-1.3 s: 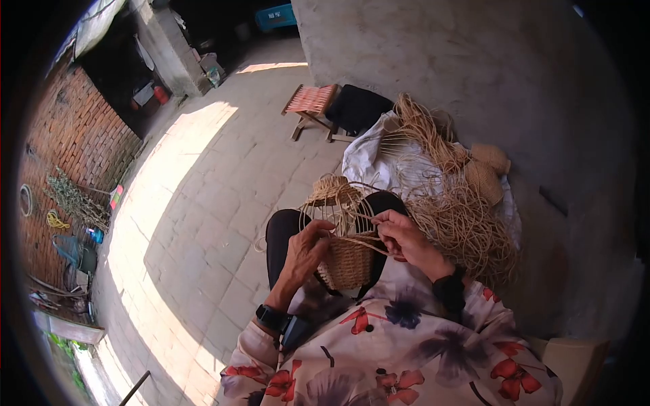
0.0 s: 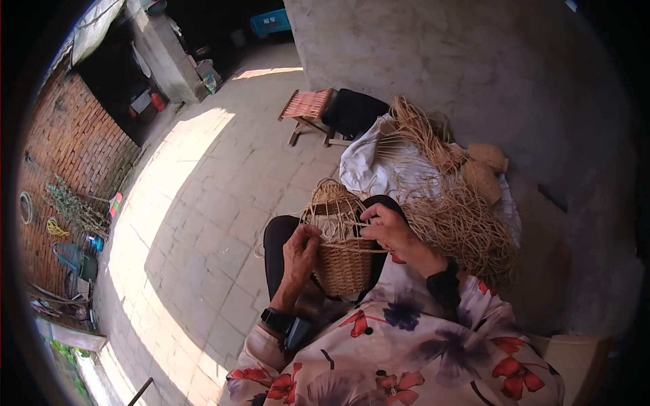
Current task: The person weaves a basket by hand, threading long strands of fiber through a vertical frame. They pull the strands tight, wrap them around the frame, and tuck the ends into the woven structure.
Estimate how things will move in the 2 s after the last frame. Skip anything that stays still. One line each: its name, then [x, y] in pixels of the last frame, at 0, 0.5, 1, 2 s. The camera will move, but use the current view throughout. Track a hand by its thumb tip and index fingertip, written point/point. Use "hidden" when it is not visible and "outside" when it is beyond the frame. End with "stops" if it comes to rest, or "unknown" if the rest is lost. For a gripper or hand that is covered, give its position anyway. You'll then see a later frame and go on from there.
long fiber weaving strands: [350, 245] [378, 233] [344, 229] [366, 235]
left hand: [316, 238]/[317, 234] [342, 237]/[349, 226] [326, 236]/[326, 229] [355, 244]/[361, 234]
right hand: [365, 230]/[365, 222] [401, 214]/[400, 217] [349, 211]/[349, 210] [370, 227]/[375, 224]

